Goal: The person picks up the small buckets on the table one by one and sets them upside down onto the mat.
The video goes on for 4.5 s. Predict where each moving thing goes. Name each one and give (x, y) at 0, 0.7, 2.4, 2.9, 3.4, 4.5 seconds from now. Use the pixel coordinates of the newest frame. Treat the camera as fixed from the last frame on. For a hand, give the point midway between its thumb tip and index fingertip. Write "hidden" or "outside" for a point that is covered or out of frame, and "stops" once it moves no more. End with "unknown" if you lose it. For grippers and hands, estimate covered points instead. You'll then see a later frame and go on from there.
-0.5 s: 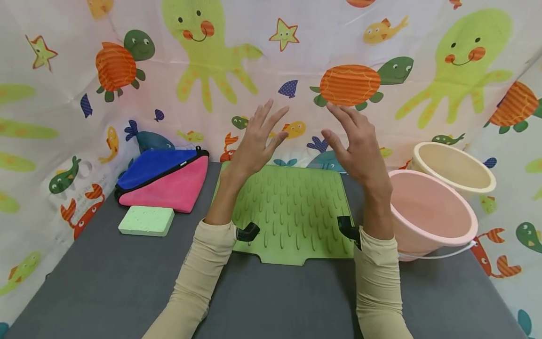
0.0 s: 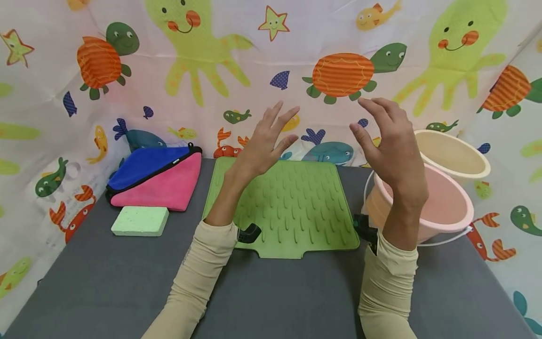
pink plastic bucket: (430, 204) (430, 204) (430, 204) (430, 204) hidden (379, 141)
left hand: (300, 124) (340, 161) (370, 221) (365, 230) (365, 225) (347, 185)
right hand: (355, 116) (367, 156) unknown

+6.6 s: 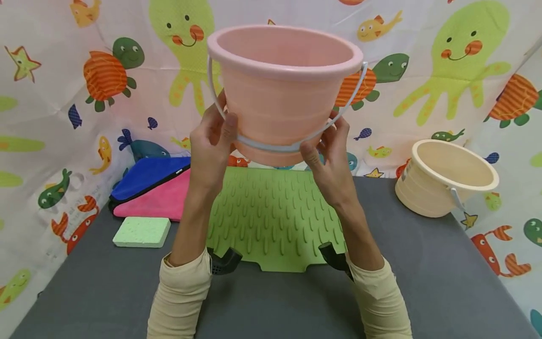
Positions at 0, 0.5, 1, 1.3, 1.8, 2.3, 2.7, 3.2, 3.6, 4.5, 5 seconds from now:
pink plastic bucket: (284, 94) (289, 97) (286, 96) (285, 99) (268, 93) (268, 102) (263, 132) (259, 137) (250, 141) (247, 140) (242, 159)
left hand: (238, 101) (256, 111) (250, 110) (245, 107) (213, 102) (230, 117) (239, 136) (238, 134) (229, 134) (227, 137) (230, 151)
right hand: (319, 124) (326, 119) (328, 120) (341, 119) (308, 134) (306, 134) (300, 131) (289, 135) (275, 156) (274, 154) (269, 158)

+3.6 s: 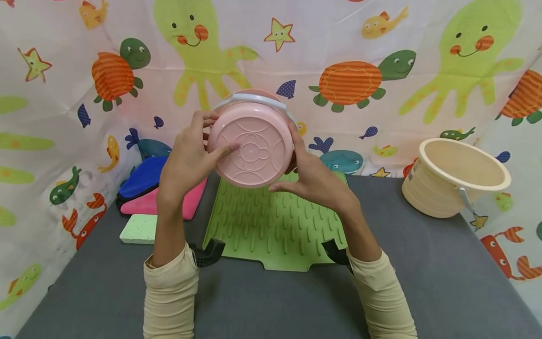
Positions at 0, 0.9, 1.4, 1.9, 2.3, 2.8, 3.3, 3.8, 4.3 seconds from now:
pink plastic bucket: (253, 139) (250, 138) (246, 158) (244, 178) (246, 179) (248, 189) stops
left hand: (232, 132) (230, 136) (233, 149) (234, 164) (236, 164) (237, 170) (239, 170) (255, 174) (254, 175)
right hand: (279, 155) (277, 153) (272, 157) (266, 170) (270, 167) (269, 171) (269, 169) (272, 168) (279, 172)

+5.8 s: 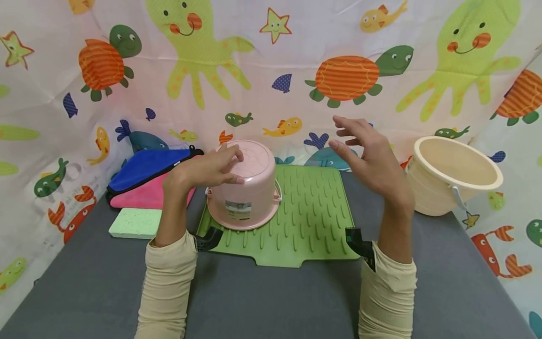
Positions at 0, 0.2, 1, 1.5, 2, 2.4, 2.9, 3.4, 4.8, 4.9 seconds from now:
right hand: (333, 133) (348, 129) (378, 126) (395, 125) (417, 129) (437, 136) (440, 144) (430, 154) (421, 163) (422, 164)

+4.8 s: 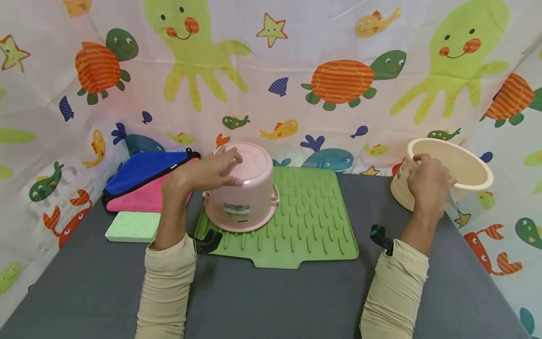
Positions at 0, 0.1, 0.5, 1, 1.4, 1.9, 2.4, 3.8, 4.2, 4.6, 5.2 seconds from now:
cream plastic bucket: (439, 176) (439, 176) (431, 176) (422, 185) (414, 190) (404, 191) (402, 191) (398, 160) (399, 149) (386, 146) (377, 146)
right hand: (415, 164) (415, 165) (412, 167) (396, 176) (384, 181) (373, 183) (380, 200) (425, 162) (427, 157) (419, 153) (420, 153)

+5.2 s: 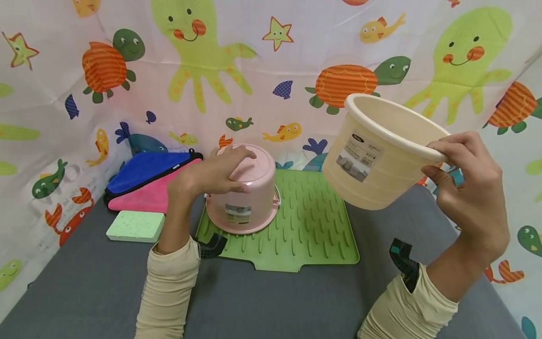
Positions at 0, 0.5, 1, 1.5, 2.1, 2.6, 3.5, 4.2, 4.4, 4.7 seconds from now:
cream plastic bucket: (383, 151) (367, 153) (356, 155) (346, 150) (341, 103) (346, 102) (337, 129) (329, 138) (331, 142) (324, 146)
left hand: (257, 174) (300, 166) (304, 158) (293, 150) (284, 130) (297, 134) (301, 129) (305, 145) (314, 153) (315, 157)
right hand: (424, 158) (417, 154) (413, 155) (404, 147) (381, 133) (384, 140) (363, 145) (354, 146) (359, 151) (353, 156)

